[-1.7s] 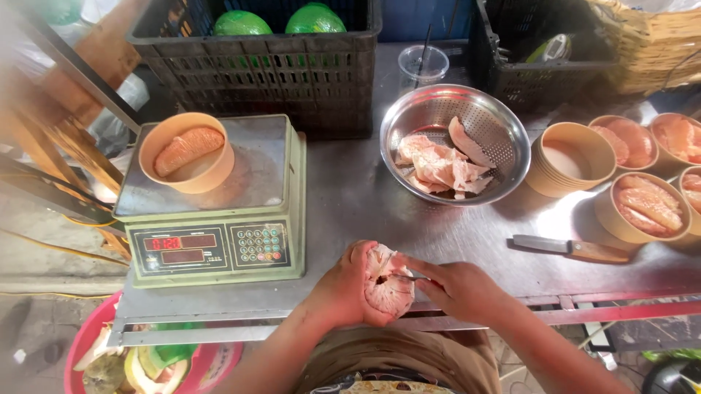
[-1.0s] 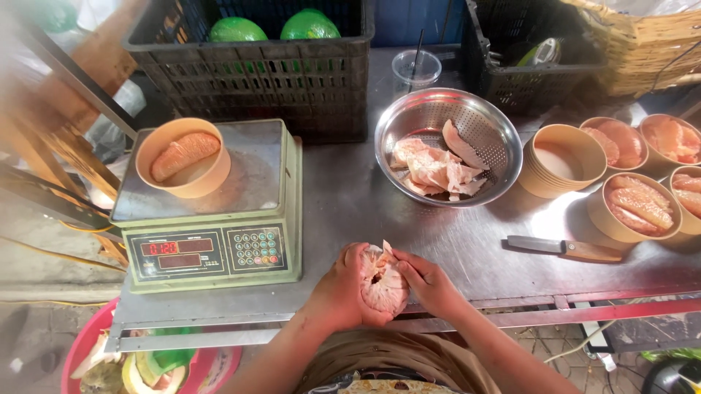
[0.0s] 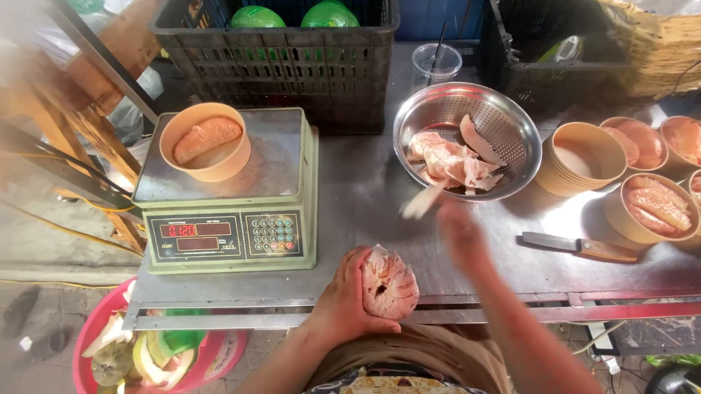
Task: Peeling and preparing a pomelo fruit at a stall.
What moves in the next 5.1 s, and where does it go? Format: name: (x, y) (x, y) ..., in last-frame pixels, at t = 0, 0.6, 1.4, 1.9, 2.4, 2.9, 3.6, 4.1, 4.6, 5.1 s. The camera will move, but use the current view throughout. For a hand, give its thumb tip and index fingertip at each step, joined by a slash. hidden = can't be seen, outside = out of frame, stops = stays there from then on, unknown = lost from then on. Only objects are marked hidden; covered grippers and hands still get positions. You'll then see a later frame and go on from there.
peeled pomelo: (389, 286) (388, 275) (388, 279) (384, 278) (382, 276) (379, 268) (384, 251) (389, 249) (387, 242) (365, 246)
small red-handled knife: hidden (448, 240) (470, 235) stops
left hand: (396, 328)/(364, 247) (387, 285)/(358, 241) (388, 299)/(374, 242) (374, 289)/(375, 248) (371, 284)/(372, 249) (370, 268)/(373, 248) (385, 253)/(360, 225) (386, 243)/(372, 229) (396, 271)/(376, 224) (372, 261)/(366, 224)
right hand: (449, 211)/(441, 206) (455, 249)/(451, 239) (383, 307)/(383, 255) (394, 288)/(384, 252) (398, 281)/(380, 251) (395, 263)/(381, 239) (393, 255)/(398, 218) (399, 247)/(400, 217) (392, 249)/(410, 217) (401, 254)/(410, 218)

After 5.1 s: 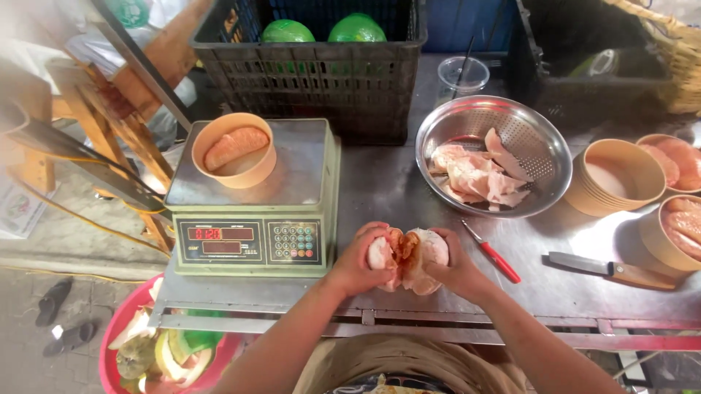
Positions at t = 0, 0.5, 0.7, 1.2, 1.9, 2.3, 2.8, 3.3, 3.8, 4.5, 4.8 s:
peeled pomelo: (386, 257) (380, 263) (380, 270) (367, 286) (350, 288) (369, 257) (386, 245) (380, 242) (388, 241) stops
peeled pomelo half: (424, 260) (441, 266) (452, 279) (457, 298) (449, 306) (468, 280) (434, 274) (438, 266) (455, 262) stops
left hand: (392, 273)/(387, 235) (370, 273)/(376, 231) (366, 285)/(377, 236) (337, 292)/(360, 242) (312, 271)/(382, 252) (331, 261)/(363, 223) (379, 249)/(373, 220) (373, 252)/(350, 221) (378, 247)/(367, 213) (384, 275)/(376, 249) (371, 321)/(397, 325)
right hand: (422, 267)/(432, 230) (453, 254)/(438, 235) (470, 268)/(447, 249) (489, 283)/(445, 256) (477, 279)/(427, 260) (498, 270)/(466, 240) (455, 259)/(445, 248) (459, 254)/(464, 244) (410, 306)/(399, 288) (423, 305)/(425, 297) (393, 344)/(396, 339)

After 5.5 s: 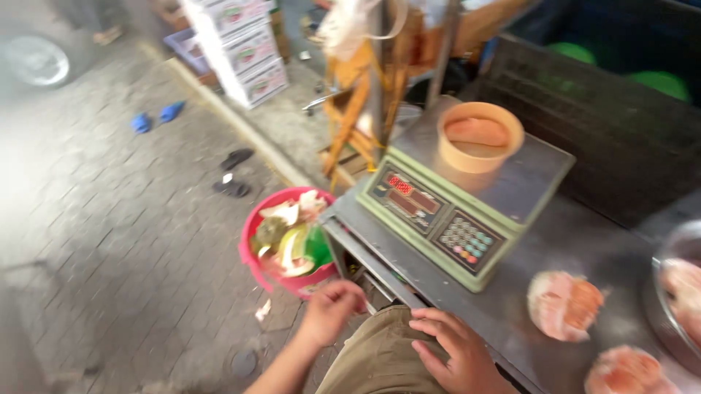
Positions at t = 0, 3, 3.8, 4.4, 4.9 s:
peeled pomelo: (564, 305) outside (617, 365) (587, 358) (578, 339)
left hand: (353, 296)/(362, 299) outside (606, 339)/(611, 325) (578, 321)/(587, 320) (560, 297)/(569, 303)
right hand: (417, 348)/(414, 325) outside (629, 369)/(653, 352) (614, 362)/(608, 348) (589, 339)/(609, 328)

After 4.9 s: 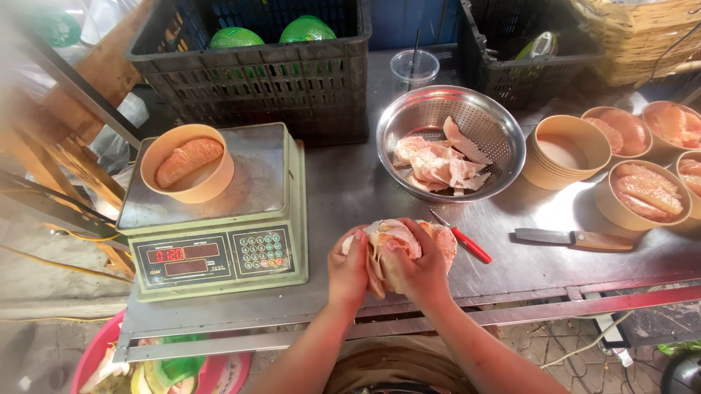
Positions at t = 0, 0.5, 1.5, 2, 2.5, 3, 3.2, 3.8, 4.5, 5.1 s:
peeled pomelo: (386, 252) (399, 249) (402, 235) (403, 237) (412, 244) (372, 229) (373, 239) (369, 224) stops
pomelo segment with membrane: hidden (359, 260) (359, 240) (354, 248) (321, 264) (302, 244) (309, 247) (320, 239) (314, 239) (321, 245)
left hand: (359, 232)/(370, 228) (325, 231)/(367, 219) (385, 240)/(367, 221) (365, 245)/(365, 225) (320, 276)/(339, 258) (268, 226)/(312, 214) (273, 230)/(315, 202) (294, 228)/(306, 196) (309, 241)/(305, 210) (322, 258)/(315, 222)
right hand: (391, 245)/(397, 225) (409, 246)/(416, 212) (418, 216)/(418, 197) (432, 204)/(411, 197) (421, 202)/(398, 215) (357, 210)/(366, 208) (349, 216)/(365, 209) (336, 229)/(337, 211) (324, 247)/(318, 214) (332, 263)/(325, 223)

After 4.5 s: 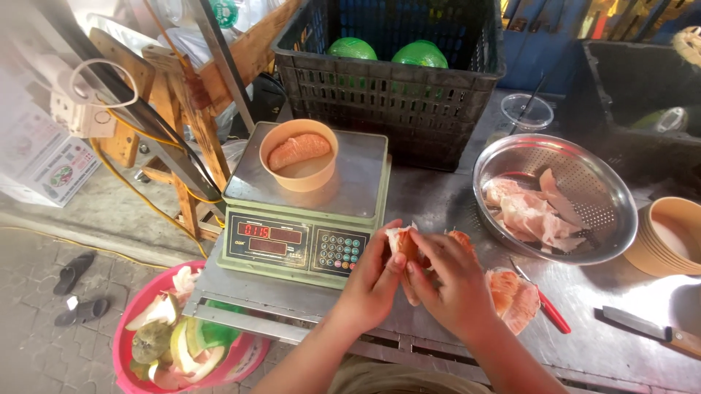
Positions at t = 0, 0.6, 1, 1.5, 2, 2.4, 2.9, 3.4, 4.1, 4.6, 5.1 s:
pomelo segment with membrane: (402, 252) (403, 259) (416, 257) (425, 267) (392, 242) (343, 215) (303, 173) (225, 170) (240, 200) (339, 217) (442, 259)
left hand: (398, 253)/(398, 221) (400, 272)/(400, 235) (416, 280)/(408, 226) (421, 278)/(409, 227) (389, 250)/(371, 200) (334, 219)/(328, 176) (293, 172)/(298, 148) (214, 173)/(207, 150) (221, 203)/(221, 171) (282, 211)/(328, 180) (437, 233)/(451, 229)
right hand: (410, 263)/(413, 229) (410, 280)/(414, 239) (409, 261)/(417, 234) (430, 265)/(428, 238) (399, 225)/(392, 206) (342, 196)/(334, 180) (322, 131)/(314, 136) (324, 111)/(319, 116) (300, 184)/(297, 184) (337, 239)/(351, 233) (472, 247)/(470, 254)

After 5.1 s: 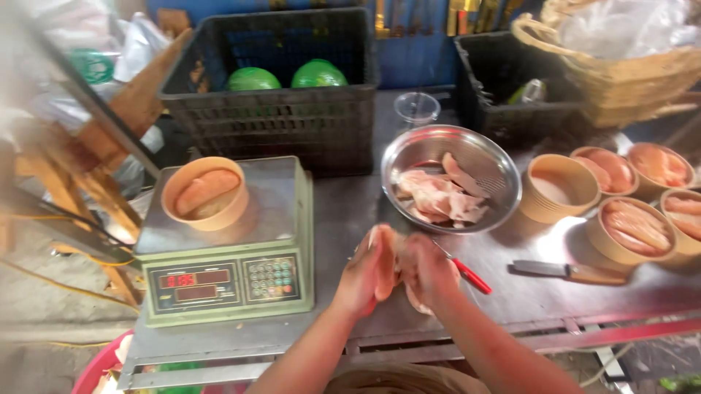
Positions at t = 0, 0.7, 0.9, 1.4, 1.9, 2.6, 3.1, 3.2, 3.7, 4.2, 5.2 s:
pomelo segment with membrane: (383, 260) (435, 214) (426, 228) (407, 214) (427, 199) (429, 206) (422, 207) (426, 208) (419, 210) (415, 204) (420, 208)
small red-handled knife: (466, 270) (466, 270) (475, 269) (509, 262) (447, 223) (431, 207) (443, 200) (441, 197) (434, 183) (433, 180) (432, 174)
steel colander with scraps: (451, 180) (460, 180) (456, 187) (445, 197) (447, 190) stops
left hand: (373, 237)/(385, 230) (438, 235)/(435, 210) (424, 243)/(429, 219) (398, 198)/(414, 192) (416, 185)/(435, 185) (416, 188)/(431, 181) (411, 189)/(428, 181) (414, 194)/(428, 186) (409, 193)/(424, 189) (403, 188)/(418, 181) (411, 191)/(425, 185)
right hand: (409, 242)/(408, 249) (477, 223)/(489, 228) (474, 282)/(475, 261) (518, 277)/(505, 274) (458, 245)/(454, 214) (444, 230)/(436, 198) (450, 222)/(444, 194) (446, 214)/(440, 187) (443, 204)/(441, 173) (446, 215)/(443, 184) (436, 194)/(428, 179)

